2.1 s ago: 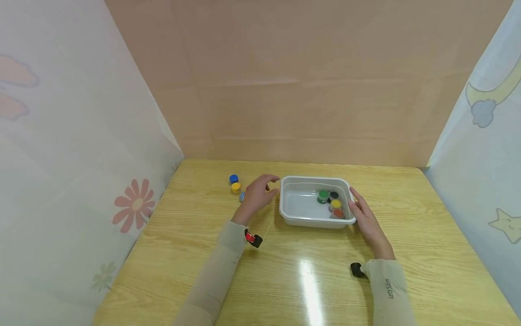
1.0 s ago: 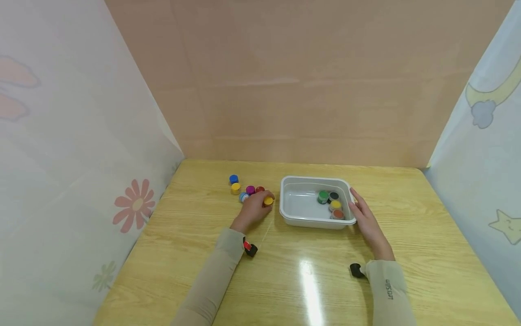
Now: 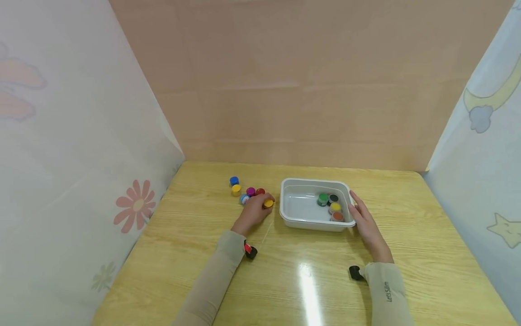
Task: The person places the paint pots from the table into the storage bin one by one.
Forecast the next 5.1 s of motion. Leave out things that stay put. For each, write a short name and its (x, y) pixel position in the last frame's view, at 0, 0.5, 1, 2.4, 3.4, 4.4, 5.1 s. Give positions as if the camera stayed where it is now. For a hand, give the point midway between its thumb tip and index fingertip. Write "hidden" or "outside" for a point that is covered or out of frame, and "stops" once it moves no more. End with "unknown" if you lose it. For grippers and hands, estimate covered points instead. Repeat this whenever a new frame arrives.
yellow paint pot: (269, 205) (268, 204) (268, 203) (266, 203) (300, 191) (326, 202) (324, 207)
left hand: (277, 207) (277, 207) (277, 207) (275, 205) (310, 191) (334, 204) (333, 209)

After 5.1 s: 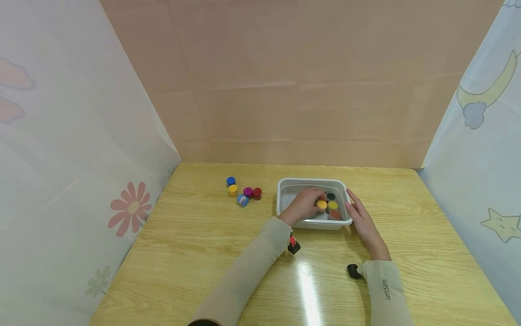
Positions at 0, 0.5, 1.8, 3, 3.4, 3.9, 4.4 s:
red paint pot: (257, 193) (257, 193) hidden (257, 191) (260, 186) (268, 182) (279, 186)
left hand: (331, 207) (330, 208) (275, 187) (266, 191) (269, 185) (275, 181) (286, 184)

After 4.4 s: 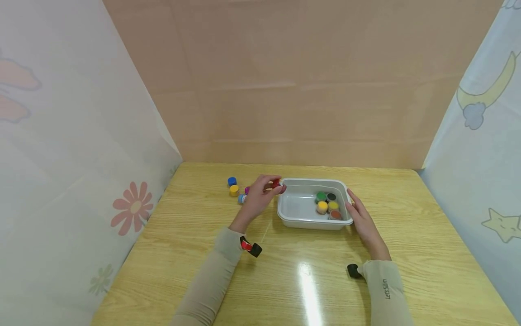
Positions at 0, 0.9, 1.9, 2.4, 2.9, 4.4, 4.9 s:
red paint pot: (279, 186) (287, 191) (301, 195) (317, 206) (323, 212) stops
left hand: (286, 184) (296, 192) (312, 196) (326, 210) (331, 216) (312, 189) (249, 183)

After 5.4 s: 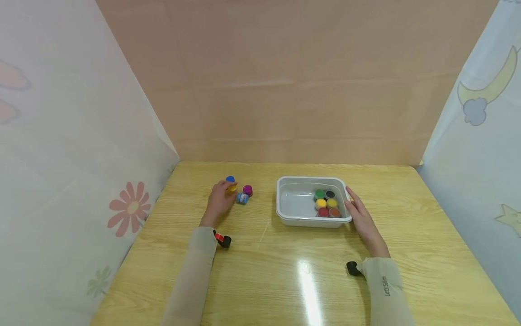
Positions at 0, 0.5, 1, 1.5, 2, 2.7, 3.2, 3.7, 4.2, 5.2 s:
yellow paint pot: (232, 188) (231, 192) (230, 189) (237, 185) (245, 184) (258, 182) (279, 184) (300, 188) (306, 190) (308, 195)
left hand: (240, 189) (237, 193) (237, 188) (245, 185) (254, 184) (267, 182) (288, 184) (307, 189) (314, 190) (316, 197)

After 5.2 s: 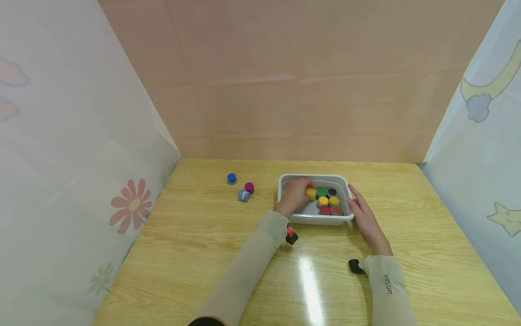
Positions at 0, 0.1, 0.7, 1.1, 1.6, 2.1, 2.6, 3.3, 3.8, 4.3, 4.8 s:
dark blue paint pot: (232, 178) (232, 178) (232, 178) (232, 178) (232, 178) (232, 178) (231, 178) (236, 174) (251, 172) (265, 176) (274, 178)
left hand: (318, 195) (318, 195) (319, 192) (317, 185) (290, 175) (241, 172) (237, 179) (242, 173) (260, 172) (275, 174) (283, 177)

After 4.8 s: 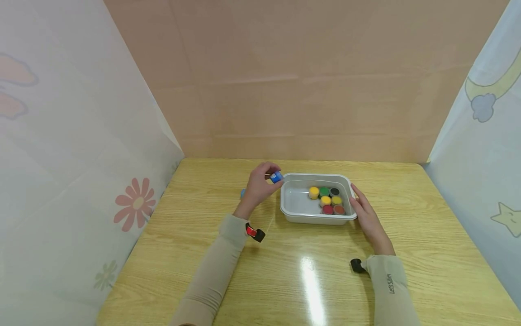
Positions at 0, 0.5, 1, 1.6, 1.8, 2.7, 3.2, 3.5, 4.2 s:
dark blue paint pot: (276, 177) (283, 180) (298, 186) (314, 193) (314, 196) (315, 201) stops
left hand: (286, 176) (293, 179) (309, 185) (323, 195) (323, 199) (323, 202) (324, 198) (310, 185) (261, 182)

